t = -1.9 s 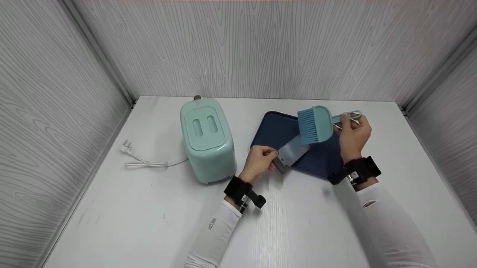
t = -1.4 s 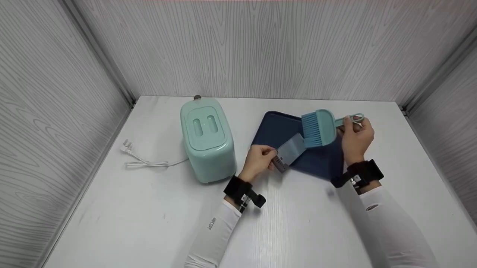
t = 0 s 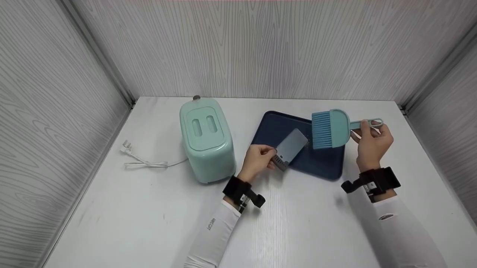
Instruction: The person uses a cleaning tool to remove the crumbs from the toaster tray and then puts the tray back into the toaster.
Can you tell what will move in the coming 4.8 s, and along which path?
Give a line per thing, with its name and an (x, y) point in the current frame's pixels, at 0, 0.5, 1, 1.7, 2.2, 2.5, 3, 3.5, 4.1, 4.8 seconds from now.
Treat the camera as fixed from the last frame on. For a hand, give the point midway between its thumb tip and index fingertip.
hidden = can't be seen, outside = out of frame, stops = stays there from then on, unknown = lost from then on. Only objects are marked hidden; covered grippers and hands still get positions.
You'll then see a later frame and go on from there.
teal hand brush: (338, 129) (343, 134) (346, 138) (354, 140) (364, 142) (373, 144) (379, 153) (376, 158) (376, 160) (376, 162)
metal crumb tray with gray handle: (289, 148) (290, 147) (288, 147) (282, 149) (274, 150) stops
left hand: (273, 148) (273, 148) (271, 150) (266, 156) (260, 159) stops
right hand: (361, 119) (366, 127) (369, 132) (378, 136) (389, 138) (397, 140) (401, 146) (395, 150) (394, 153) (405, 154)

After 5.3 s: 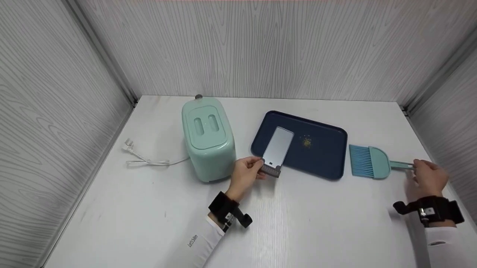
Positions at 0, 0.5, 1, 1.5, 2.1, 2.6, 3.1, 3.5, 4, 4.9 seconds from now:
metal crumb tray with gray handle: (277, 150) (276, 149) (276, 149) (276, 149) (277, 148) (278, 148) (278, 149) (278, 149) (279, 150) (268, 173)
left hand: (261, 157) (260, 156) (260, 157) (261, 157) (263, 157) (264, 158) (265, 160) (266, 160) (267, 161) (238, 145)
right hand: (412, 156) (411, 156) (392, 147) (362, 148) (317, 155) (291, 162) (281, 166) (279, 166) (279, 167) (272, 191)

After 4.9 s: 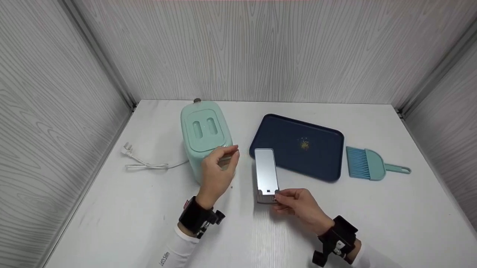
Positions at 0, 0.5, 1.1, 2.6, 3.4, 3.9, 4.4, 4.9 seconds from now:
metal crumb tray with gray handle: (266, 175) (255, 188) (246, 202) (227, 208) (225, 204) (223, 202) (222, 199) (221, 198)
left hand: (236, 147) (220, 146) (213, 142) stops
right hand: (271, 193) (262, 207) (254, 222) (237, 225) (233, 219) (230, 215) (228, 210) (226, 205)

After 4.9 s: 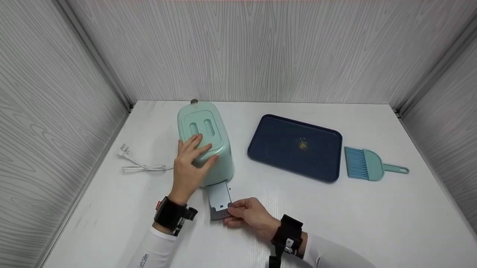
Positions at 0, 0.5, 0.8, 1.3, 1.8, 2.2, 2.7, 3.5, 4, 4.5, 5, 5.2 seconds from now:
metal crumb tray with gray handle: (219, 199) (218, 198) (218, 197) (218, 196) (217, 194) (218, 192) (217, 189) (216, 187) stops
right hand: (224, 207) (223, 202) (223, 200) (222, 196) (222, 193) (223, 189) (223, 186) (222, 181) stops

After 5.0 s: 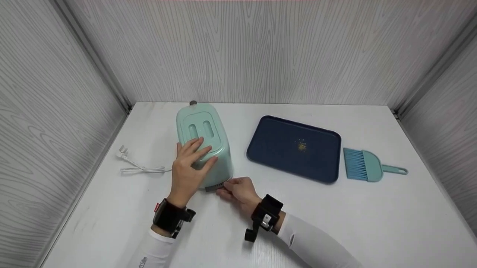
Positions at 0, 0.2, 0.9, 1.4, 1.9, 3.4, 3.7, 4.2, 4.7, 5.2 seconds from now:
right hand: (220, 182) (219, 182) (219, 182) (222, 181) (222, 182) (225, 179) stops

